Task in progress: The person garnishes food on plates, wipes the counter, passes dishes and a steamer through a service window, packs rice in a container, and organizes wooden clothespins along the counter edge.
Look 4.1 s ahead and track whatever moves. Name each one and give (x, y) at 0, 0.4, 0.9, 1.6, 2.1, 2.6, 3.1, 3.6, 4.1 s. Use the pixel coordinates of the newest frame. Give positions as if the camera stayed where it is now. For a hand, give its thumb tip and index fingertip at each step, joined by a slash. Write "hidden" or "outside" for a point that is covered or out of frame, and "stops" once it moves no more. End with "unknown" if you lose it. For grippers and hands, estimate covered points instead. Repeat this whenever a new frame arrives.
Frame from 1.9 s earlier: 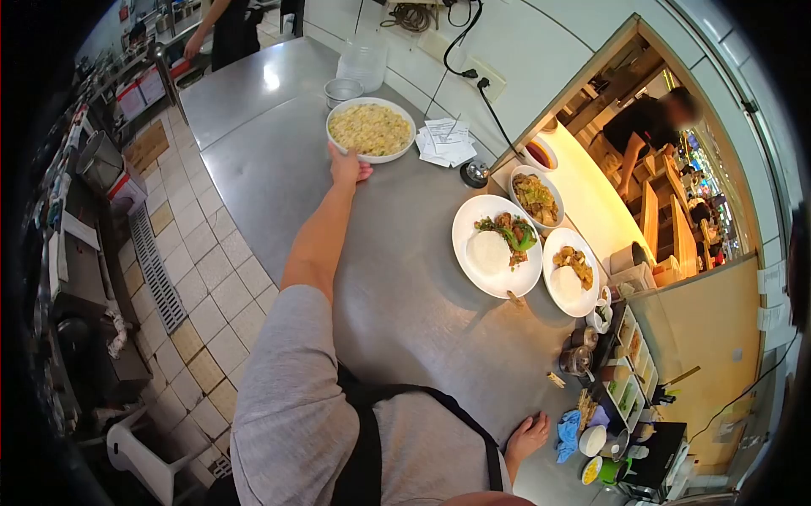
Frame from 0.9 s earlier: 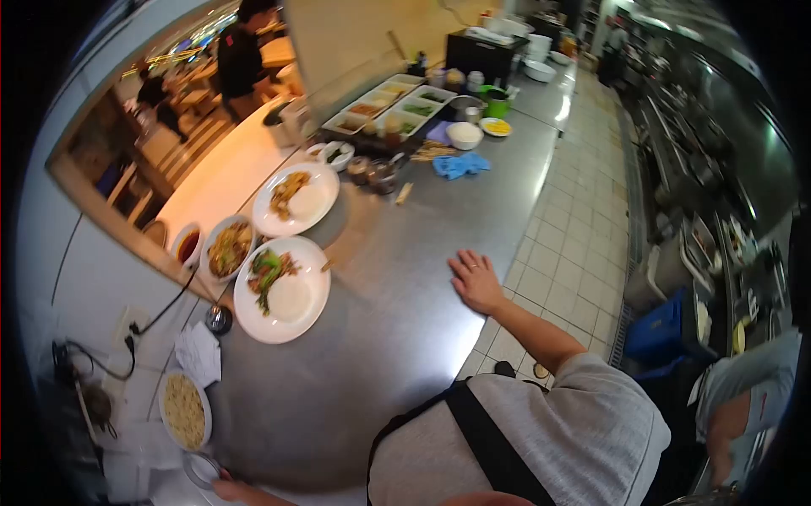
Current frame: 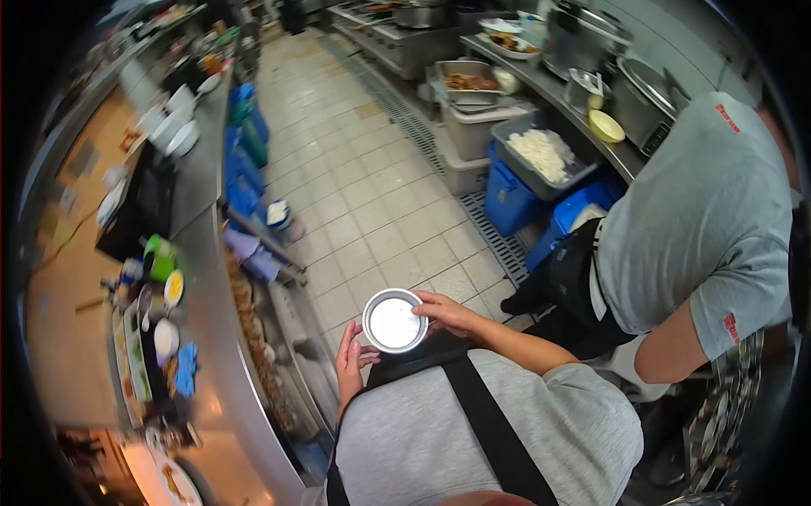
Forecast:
small round metal bowl: (395, 320) (458, 154) (495, 103) (555, 47) (589, 75) (589, 85) (585, 71) (585, 91) (584, 84)
white plastic ladle: hidden (575, 73) (575, 73) (578, 71) (600, 76) (589, 77) (578, 70) stops
left hand: (356, 341)/(353, 323) (366, 293)/(361, 284) (468, 116)/(470, 117) (543, 47)/(540, 47) (590, 73)/(590, 68) (585, 75)/(589, 77) (546, 60)/(548, 59) (485, 91)/(485, 92) (488, 90)/(489, 89)
right hand: (413, 310)/(402, 300) (477, 164)/(471, 164) (508, 113)/(509, 116) (578, 73)/(577, 70) (605, 82)/(602, 75) (589, 76)/(592, 78) (592, 78)/(591, 77) (592, 88)/(589, 86) (595, 82)/(595, 82)

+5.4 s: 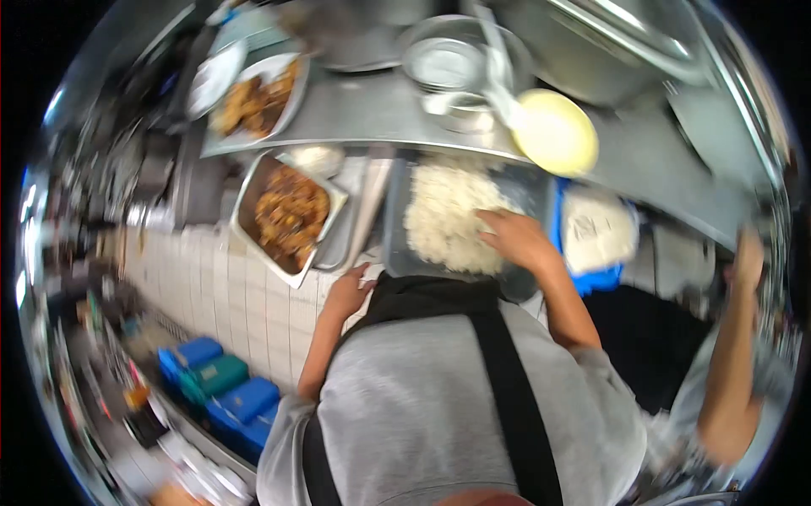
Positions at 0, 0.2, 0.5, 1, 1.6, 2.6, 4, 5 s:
left hand: (373, 283)/(367, 264) (376, 295)/(369, 278) (383, 335)/(373, 322) (374, 372)/(369, 359) (370, 410)/(359, 396) (472, 485)/(460, 478) outside outside
right hand: (482, 237)/(480, 213) (485, 233)/(481, 211) (414, 269)/(402, 253) (391, 330)/(388, 316) (429, 383)/(431, 369) (529, 402)/(521, 391) outside outside

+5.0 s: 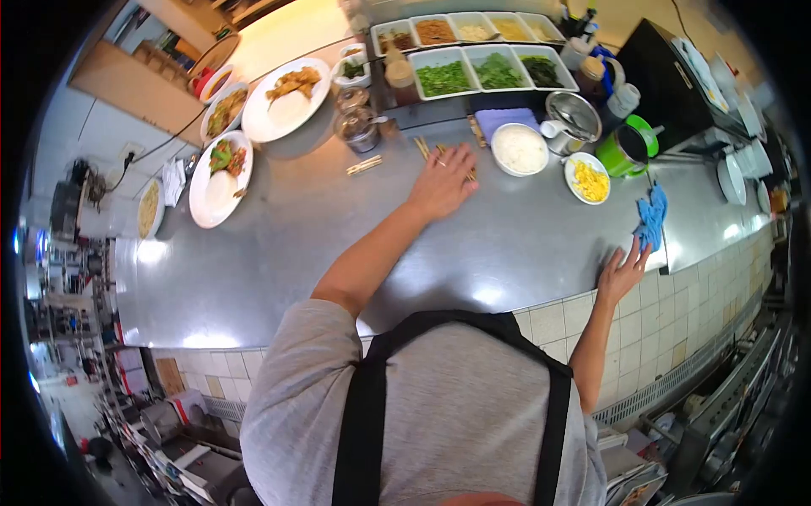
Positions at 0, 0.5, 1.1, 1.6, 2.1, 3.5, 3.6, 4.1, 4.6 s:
wooden clothespin: (476, 130) (476, 130) (484, 204) (491, 294) (460, 360) (516, 304) (520, 302) hidden hidden
wooden clothespin: (423, 149) (423, 149) (423, 167) (397, 193) stops
left hand: (475, 186)/(472, 155) (382, 194)/(377, 169) (406, 169)/(420, 153) (373, 252)/(370, 224) (378, 355)/(374, 328) (354, 376)/(355, 355) (351, 377)/(352, 356) (348, 372)/(334, 339) (347, 366)/(337, 333)
right hand: (621, 249)/(638, 237) (457, 206)/(461, 178) (486, 225)/(486, 218) (497, 317)/(501, 313) (455, 371)/(455, 364) (516, 314)/(515, 304) (516, 314)/(518, 305) (466, 263)/(474, 257) (460, 312)/(466, 310)

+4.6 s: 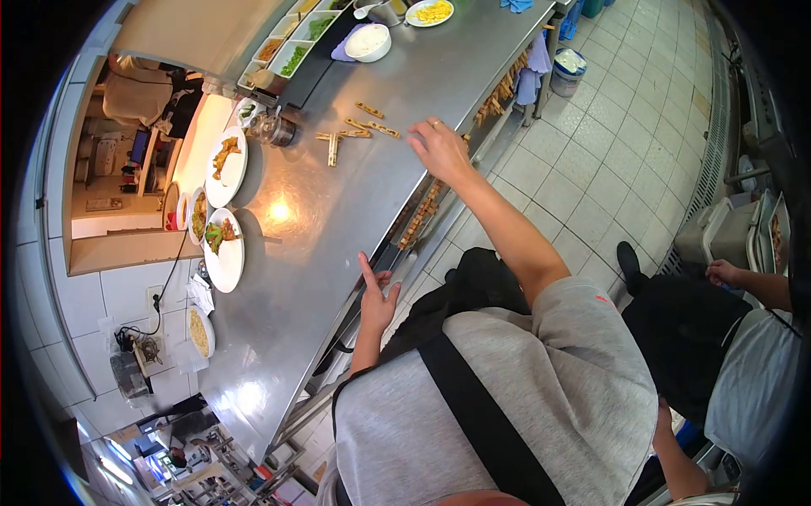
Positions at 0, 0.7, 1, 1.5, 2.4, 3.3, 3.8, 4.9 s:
wooden clothespin: (384, 129) (384, 129) (377, 127) (380, 148) (412, 256) hidden hidden hidden
pale wooden clothespin: (333, 149) (333, 149) (333, 149) (333, 149) hidden (329, 158) (439, 226) (428, 227)
right hand: (412, 141)/(415, 137) (396, 118)/(397, 113) (385, 131)/(390, 125) (389, 152)/(372, 145) (414, 269)/(416, 271) (334, 151)/(329, 147) (441, 241)/(440, 236) (433, 241)/(434, 238)

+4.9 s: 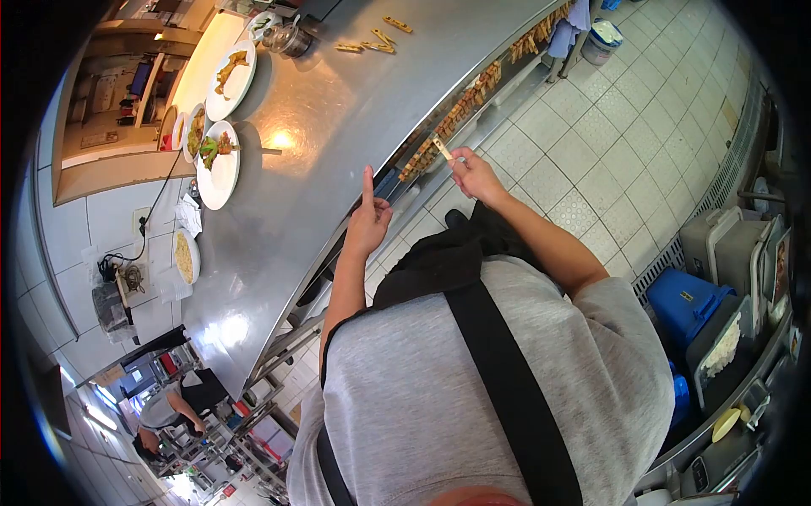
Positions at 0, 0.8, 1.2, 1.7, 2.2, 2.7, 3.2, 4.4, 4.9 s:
pale wooden clothespin: (444, 149) (441, 158) (424, 168) (422, 164) (436, 165) (436, 163) (437, 142) hidden hidden
wooden clothespin: (383, 38) (383, 38) (383, 38) (383, 38) (383, 38) (383, 38) (383, 38) (544, 57) (590, 14)
right hand: (448, 162)/(449, 160) (445, 169)/(447, 166) (431, 178)/(431, 176) (429, 174)/(428, 172) (443, 176)/(443, 174) (443, 173)/(441, 171) (434, 146)/(432, 128) (546, 68)/(547, 67) (594, 16)/(595, 16)

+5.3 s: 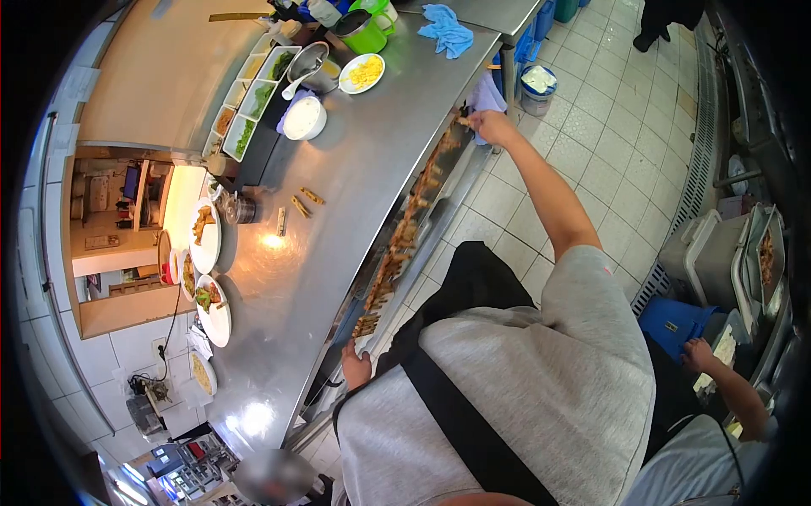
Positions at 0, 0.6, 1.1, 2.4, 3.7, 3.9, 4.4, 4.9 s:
wooden clothespin: (465, 121) (477, 95) hidden hidden hidden hidden hidden hidden
wooden clothespin: (313, 196) (313, 196) (313, 196) (458, 192) (425, 219) (418, 209) (420, 215) hidden
left hand: (365, 353)/(351, 339) (361, 352)/(350, 340) (342, 355)/(313, 352) (342, 349)/(308, 347) stops
right hand: (475, 122)/(472, 119) (479, 93)/(477, 99) (323, 197)/(325, 190) (463, 209)/(460, 199) (432, 231)/(431, 226) (425, 223)/(424, 218) (425, 228)/(425, 224) (390, 215)/(395, 213)

